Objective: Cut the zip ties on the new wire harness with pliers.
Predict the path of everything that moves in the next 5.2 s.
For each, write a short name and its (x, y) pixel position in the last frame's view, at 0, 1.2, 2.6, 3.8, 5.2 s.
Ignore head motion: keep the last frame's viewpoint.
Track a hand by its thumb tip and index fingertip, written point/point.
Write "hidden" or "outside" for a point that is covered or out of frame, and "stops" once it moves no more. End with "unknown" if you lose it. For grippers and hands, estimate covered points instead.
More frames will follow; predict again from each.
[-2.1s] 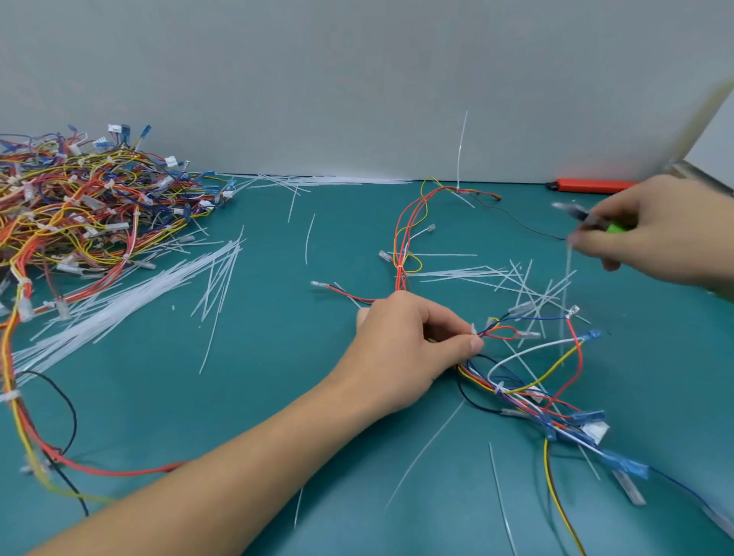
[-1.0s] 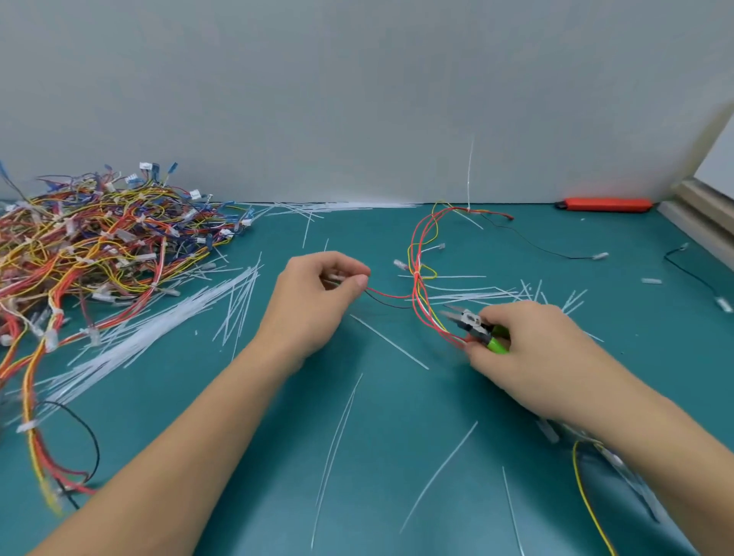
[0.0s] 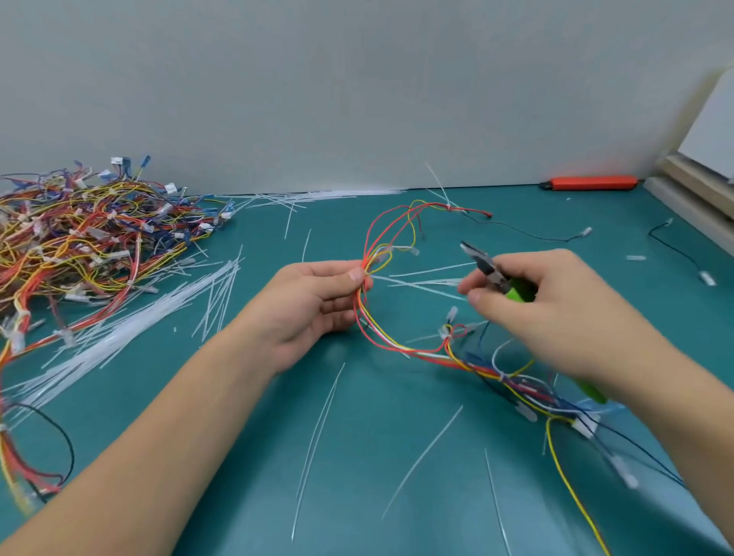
multicolored wire harness: (396, 346) (349, 317) (359, 315) (382, 330) (400, 330)
green-handled cutting pliers: (516, 293) (575, 327) (539, 302) (476, 342) (548, 327)
left hand: (363, 278)/(374, 277) (293, 244)/(306, 224) (497, 370)/(524, 324) (377, 273)/(374, 273) (423, 292)/(424, 284)
right hand: (469, 291)/(466, 300) (504, 305)/(499, 313) (489, 277)/(497, 288) (408, 333)/(410, 326) (478, 310)/(503, 328)

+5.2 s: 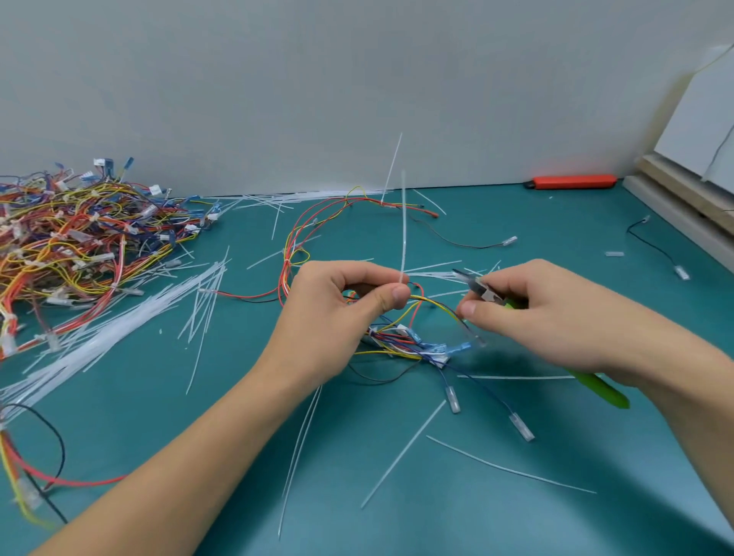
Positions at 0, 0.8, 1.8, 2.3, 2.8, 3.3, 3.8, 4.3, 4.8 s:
multicolored wire harness: (384, 327) (387, 335) (394, 345) (397, 350) (396, 354) (403, 356) (315, 323) (333, 324) (334, 324)
green-handled cutting pliers: (528, 321) (490, 343) (487, 317) (480, 331) (478, 330) (479, 331) (533, 298) (520, 293) (525, 452)
left hand: (406, 289)/(407, 281) (418, 298)/(384, 286) (425, 315)/(423, 306) (424, 323)/(425, 319) (425, 339)/(429, 333) (422, 341)/(423, 338) (469, 458)/(479, 428) (313, 271)/(310, 272) (297, 274)/(303, 261)
right hand: (460, 306)/(485, 324) (429, 312)/(432, 348) (428, 300)/(438, 308) (429, 309)/(439, 323) (431, 314)/(440, 333) (432, 319)/(430, 337) (481, 256)/(479, 282) (491, 237)/(478, 273) (473, 468)/(457, 491)

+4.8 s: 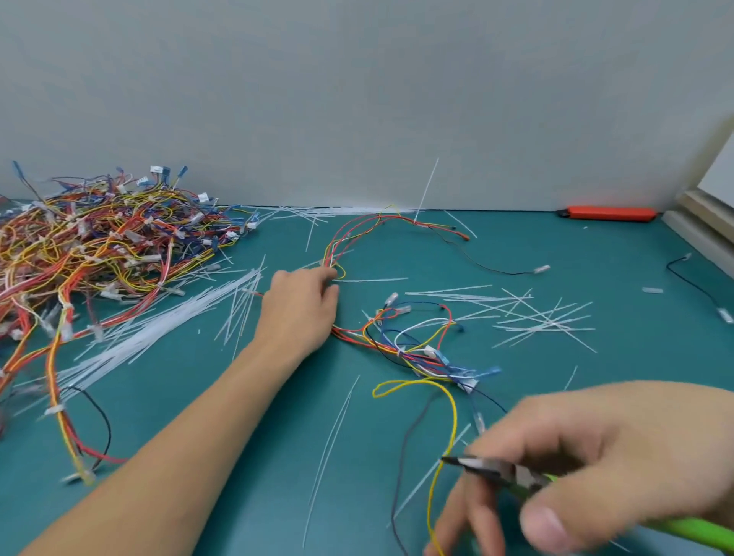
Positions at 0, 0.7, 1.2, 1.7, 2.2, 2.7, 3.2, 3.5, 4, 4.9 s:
multicolored wire harness: (361, 338) (352, 351) (359, 366) (377, 378) (395, 399) (412, 408) (415, 406) (416, 394) (388, 395) (317, 372)
green-handled cutting pliers: (562, 487) (545, 308) (513, 306) (466, 311) (454, 320) (455, 319) (458, 321) (509, 271) (568, 297) (502, 333)
left hand: (330, 287)/(336, 274) (328, 264)/(333, 260) (348, 268)/(355, 263) (371, 278)/(383, 285) (396, 291)/(403, 297) (401, 299)/(416, 296) (401, 296)/(414, 296) (396, 292)/(411, 293) (386, 285)/(399, 297) (322, 252)/(339, 260)
right hand: (507, 497)/(489, 519) (546, 281)/(483, 295) (511, 291)/(453, 291) (458, 346)/(444, 304) (448, 351)/(436, 291) (446, 349)/(433, 295) (446, 340)/(440, 312) (483, 286)/(483, 277) (544, 271)/(532, 277) (478, 338)/(447, 329)

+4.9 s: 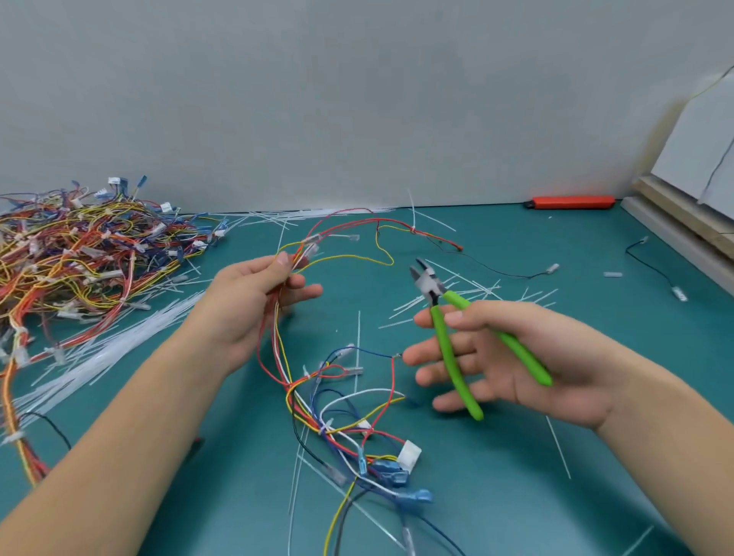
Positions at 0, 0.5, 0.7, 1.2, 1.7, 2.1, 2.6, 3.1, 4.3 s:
multicolored wire harness: (289, 378) (298, 375) (298, 384) (293, 378) (281, 364) (284, 370) (328, 394) (317, 390) (329, 396)
green-handled cutting pliers: (464, 327) (463, 321) (467, 318) (479, 240) (498, 242) (501, 274) (435, 312) (480, 288) (433, 321)
left hand: (288, 256)/(306, 264) (304, 267)/(314, 241) (308, 266)/(329, 264) (333, 284)/(348, 300) (279, 291)/(293, 269) (289, 286)/(307, 242) (384, 291)/(373, 274) (355, 272)/(344, 261) (382, 299)/(390, 281)
right hand: (441, 333)/(414, 326) (446, 314)/(414, 310) (444, 314)/(419, 308) (471, 219)/(453, 224) (501, 230)/(461, 227) (492, 275)/(456, 257) (425, 328)/(389, 300) (469, 305)/(437, 283) (426, 345)/(421, 331)

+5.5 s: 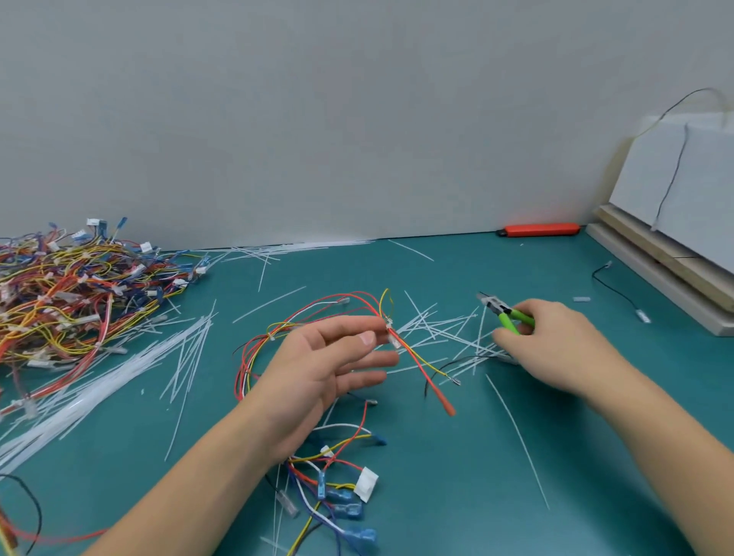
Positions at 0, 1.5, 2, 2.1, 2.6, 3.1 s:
multicolored wire harness: (292, 395) (268, 423) (290, 391) (310, 381) (376, 326) (436, 266)
green-handled cutting pliers: (513, 318) (551, 366) stops
left hand: (371, 338)/(386, 325) (385, 367)/(409, 351) (289, 318)/(255, 333) (328, 340)/(300, 352) (361, 341)/(383, 365) (332, 357)/(377, 328)
right hand: (499, 331)/(508, 333) (382, 310)/(383, 341) (419, 213)/(401, 203) (437, 147)/(419, 132) unknown

